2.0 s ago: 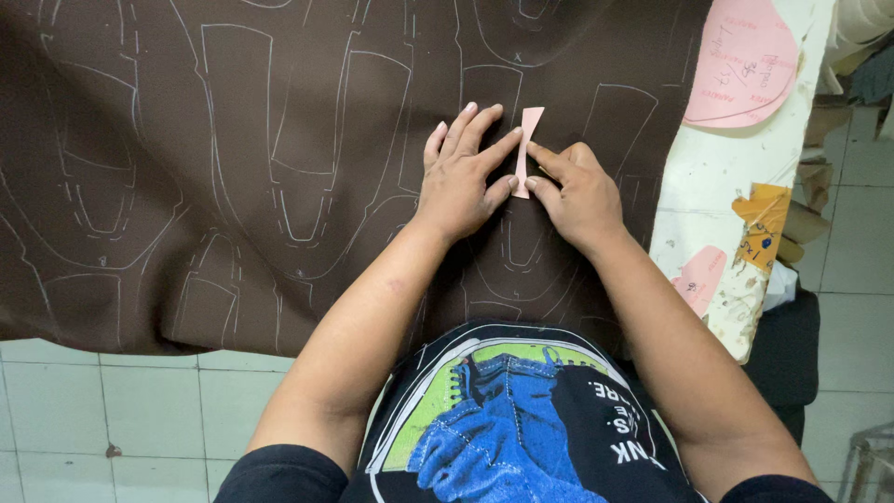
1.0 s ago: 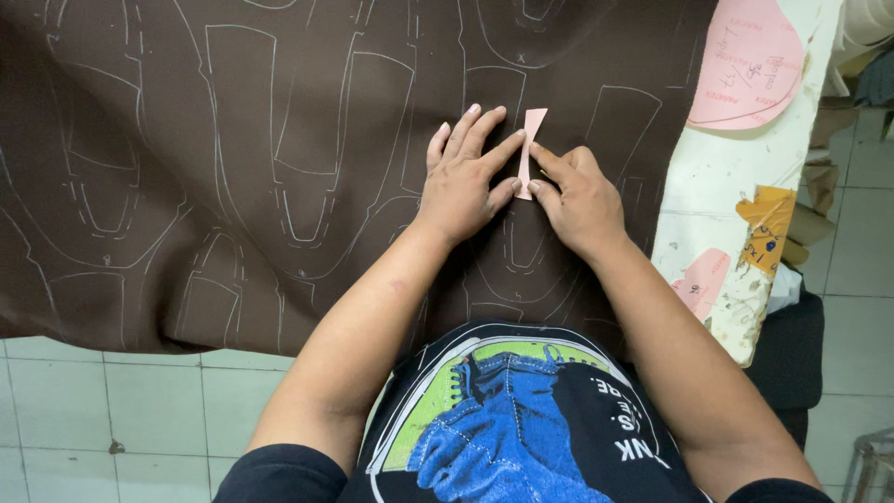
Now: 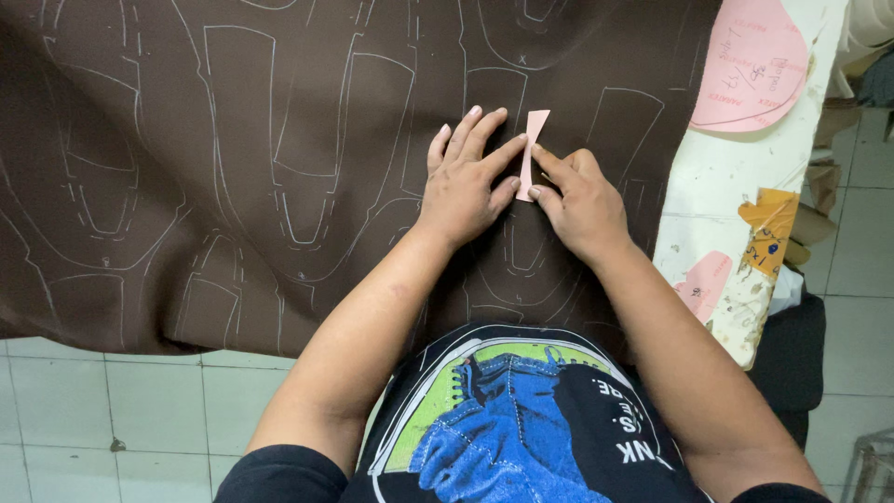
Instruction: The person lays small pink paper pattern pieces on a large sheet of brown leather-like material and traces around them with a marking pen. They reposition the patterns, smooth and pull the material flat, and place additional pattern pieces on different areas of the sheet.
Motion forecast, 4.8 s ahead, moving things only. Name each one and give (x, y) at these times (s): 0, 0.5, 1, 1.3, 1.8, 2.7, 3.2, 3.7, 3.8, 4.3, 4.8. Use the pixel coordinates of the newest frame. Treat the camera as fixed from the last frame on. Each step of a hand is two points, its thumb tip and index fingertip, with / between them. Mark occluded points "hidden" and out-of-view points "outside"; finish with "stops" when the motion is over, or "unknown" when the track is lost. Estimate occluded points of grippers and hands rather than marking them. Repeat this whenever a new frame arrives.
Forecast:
thin marking pen: hidden hidden (579, 110) (579, 115) (560, 172) (558, 212) (546, 182) (550, 153) (561, 142) (558, 130) (564, 108)
left hand: (517, 184)/(524, 139) (520, 181)/(536, 139) (525, 191)/(528, 159) (520, 183)/(532, 144) (523, 190)/(527, 158) (527, 188)/(528, 158) (530, 199)/(536, 122) (533, 173)/(534, 120) (530, 177)/(536, 125) (530, 188)/(539, 148) (532, 195)/(538, 152)
right hand: (532, 194)/(534, 150) (586, 131)/(579, 141) (564, 112)/(558, 104) (566, 115)/(564, 111) (549, 177)/(547, 166) (547, 216)/(538, 204) (535, 190)/(536, 187) (540, 156)/(538, 148) (554, 147)/(556, 143) (547, 135)/(547, 133) (554, 107)/(553, 105)

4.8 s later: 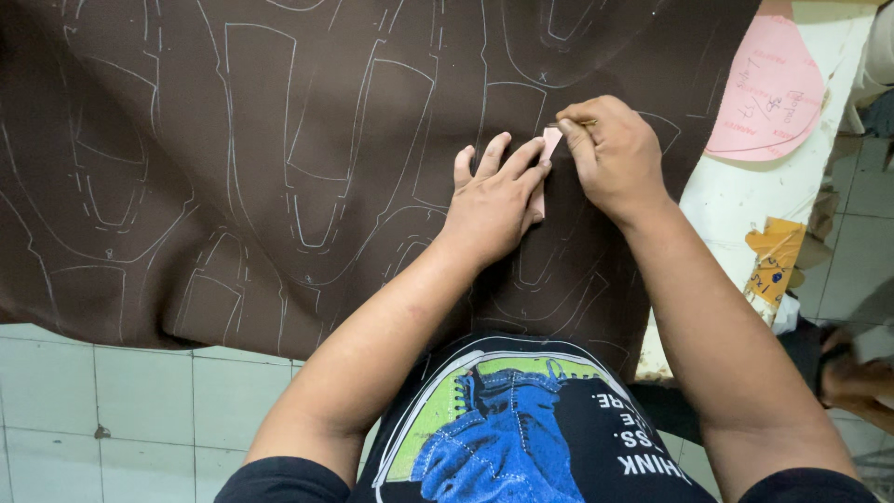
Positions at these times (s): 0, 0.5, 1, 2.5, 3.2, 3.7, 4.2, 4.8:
narrow pink paper pattern: (545, 165) (552, 175) (561, 172) stops
thin marking pen: (576, 123) (585, 193) (582, 203) (576, 200) (574, 202) (589, 170) (605, 133) (611, 141)
left hand: (537, 207)/(546, 163) (531, 208)/(544, 158) (535, 207)/(554, 156) (540, 199)/(552, 157) (542, 203)/(551, 155) (542, 189)/(563, 157) (547, 196)/(562, 164) (547, 196)/(560, 166)
right hand: (566, 122)/(565, 119) (569, 212)/(576, 174) (560, 220)/(574, 172) (559, 220)/(564, 168) (556, 220)/(563, 168) (608, 157)/(600, 165) (600, 134)/(593, 125) (602, 141)/(600, 134)

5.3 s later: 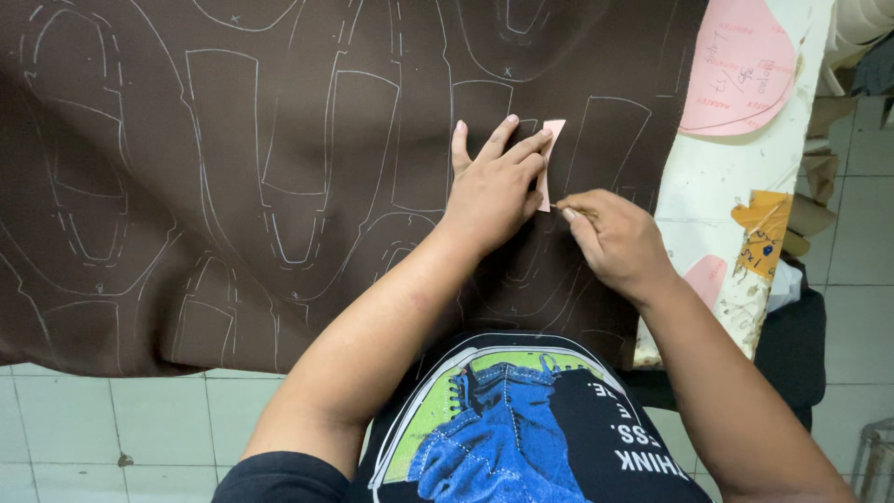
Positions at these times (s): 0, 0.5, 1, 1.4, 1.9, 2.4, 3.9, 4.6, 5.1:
narrow pink paper pattern: (545, 165) (544, 164) (543, 164) (544, 164) (543, 164) (547, 165) (542, 153) (620, 237) (640, 280)
thin marking pen: (577, 210) (569, 220) (561, 216) (570, 197) (562, 175) (581, 142) (551, 186) hidden hidden
large brown leather-like sheet: (317, 196) (317, 196) (317, 196) (317, 196) (317, 196) (317, 196) (317, 196) (317, 196) (329, 214)
left hand: (531, 192)/(538, 167) (533, 194)/(537, 165) (535, 195)/(538, 167) (535, 211)/(539, 165) (541, 209)/(550, 129) (537, 213)/(548, 165) (465, 282)/(458, 236) (451, 274)/(441, 221) (450, 265)/(443, 212)
right hand: (571, 214)/(565, 205) (559, 224)/(552, 213) (550, 220)/(545, 208) (563, 202)/(558, 195) (549, 179)/(550, 174) (576, 147)/(572, 142) (529, 194)/(556, 160) (615, 267)/(621, 263) (619, 304)/(616, 301)

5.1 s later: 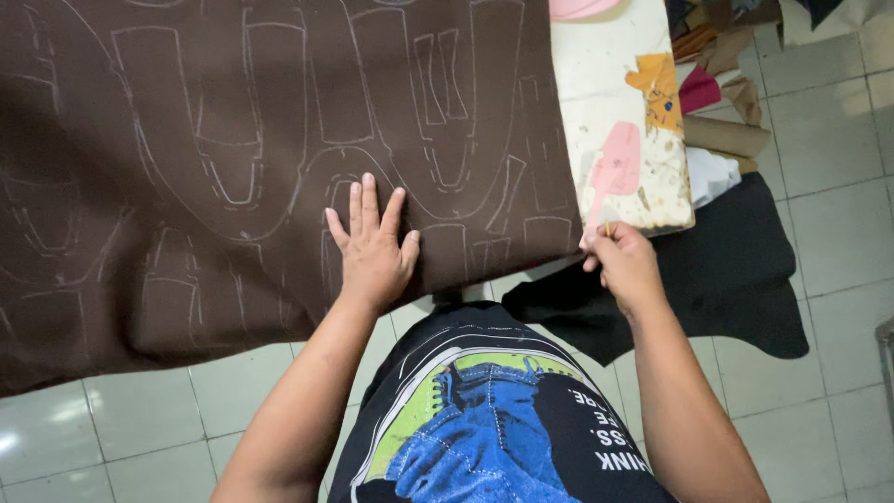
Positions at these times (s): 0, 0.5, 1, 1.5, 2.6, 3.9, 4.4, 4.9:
narrow pink paper pattern: (598, 203) (555, 238) (574, 275) (560, 250) (540, 349) (525, 190) (563, 294) (551, 323)
large brown leather-like sheet: (272, 161) (285, 194) (291, 211) (287, 207) (294, 217) (288, 219) (284, 209) (274, 195)
left hand: (419, 234)/(400, 185) (421, 219)/(388, 167) (423, 210)/(389, 157) (423, 209)/(388, 153) (418, 206)/(383, 151) (419, 195)/(383, 139) (416, 199)/(381, 144) (423, 201)/(385, 144)
right hand: (585, 232)/(583, 230) (532, 254)/(534, 256) (561, 294)/(566, 296) (540, 267)/(545, 270) (528, 368)/(532, 368) (516, 223)/(518, 222) (544, 311)/(550, 312) (535, 331)/(541, 331)

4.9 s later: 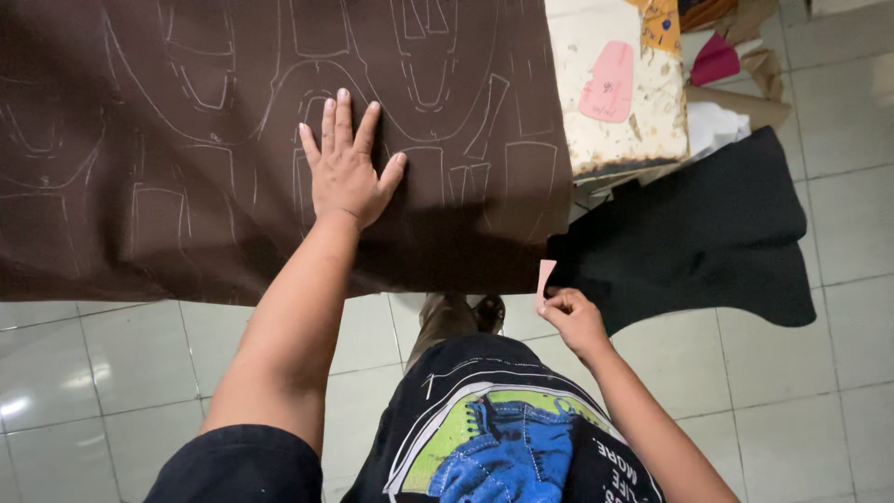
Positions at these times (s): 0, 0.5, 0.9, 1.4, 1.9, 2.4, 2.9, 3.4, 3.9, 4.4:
narrow pink paper pattern: (542, 285) (562, 272) (586, 228) (550, 152) (544, 176) (506, 46) (500, 56) hidden hidden hidden
large brown leather-like sheet: (258, 133) (256, 121) (258, 131) (258, 120) (251, 95) (262, 90) (259, 77) (257, 56) (254, 44) (256, 45)
long straight pink paper pattern: hidden hidden hidden hidden hidden hidden hidden outside outside (531, 13)
left hand: (413, 150)/(376, 87) (423, 161)/(388, 99) (421, 213)/(388, 154) (402, 239)/(395, 218) (498, 102)/(505, 43) (476, 73)/(471, 10) (484, 34)/outside outside outside outside
right hand: (526, 294)/(532, 295) (547, 284)/(546, 287) (567, 248)/(566, 250) (540, 182)/(541, 180) (538, 209)/(542, 210) (506, 83)/(514, 82) (514, 35)/(528, 11) (513, 36)/(542, 2) outside (530, 40)/outside

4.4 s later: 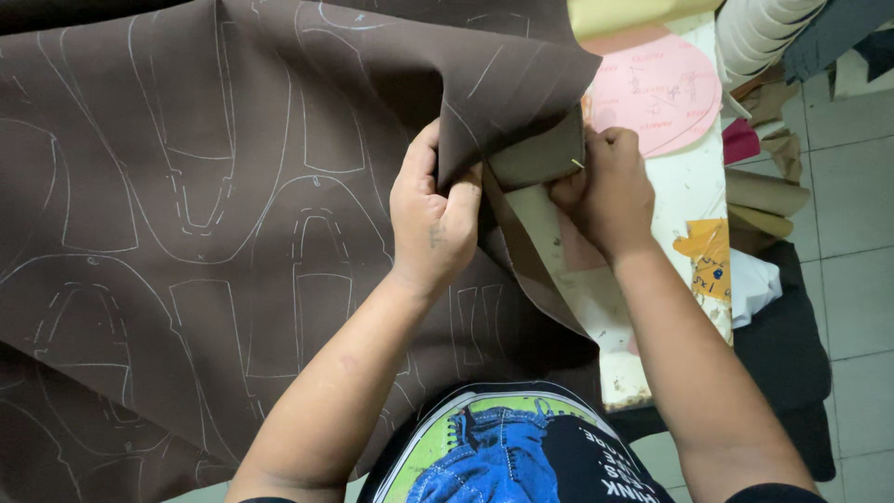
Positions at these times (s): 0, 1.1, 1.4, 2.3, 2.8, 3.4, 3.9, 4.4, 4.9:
narrow pink paper pattern: hidden (496, 242) (543, 192) (540, 265) (476, 239) (484, 214) (498, 246) (511, 276) (529, 269)
thin marking pen: (577, 163) hidden hidden (590, 274) (559, 257) (524, 238) hidden hidden hidden
large brown leather-like sheet: (300, 263) (299, 259) (298, 258) (307, 237) (314, 231) (339, 236) (315, 236) (295, 245) (291, 258)
long straight pink paper pattern: (576, 224) (597, 184) stops
left hand: (467, 173)/(463, 118) (469, 202)/(485, 172) (504, 234)/(507, 191) (469, 201)/(467, 186) (436, 53)/outside unknown
right hand: (561, 184)/(580, 124) (499, 256)/(510, 249) (559, 222)/(564, 223) (562, 275)/(563, 267) (512, 254)/(517, 249) (511, 235)/(522, 236) (521, 227)/(529, 232) (535, 298)/(543, 304) (553, 292)/(561, 291)

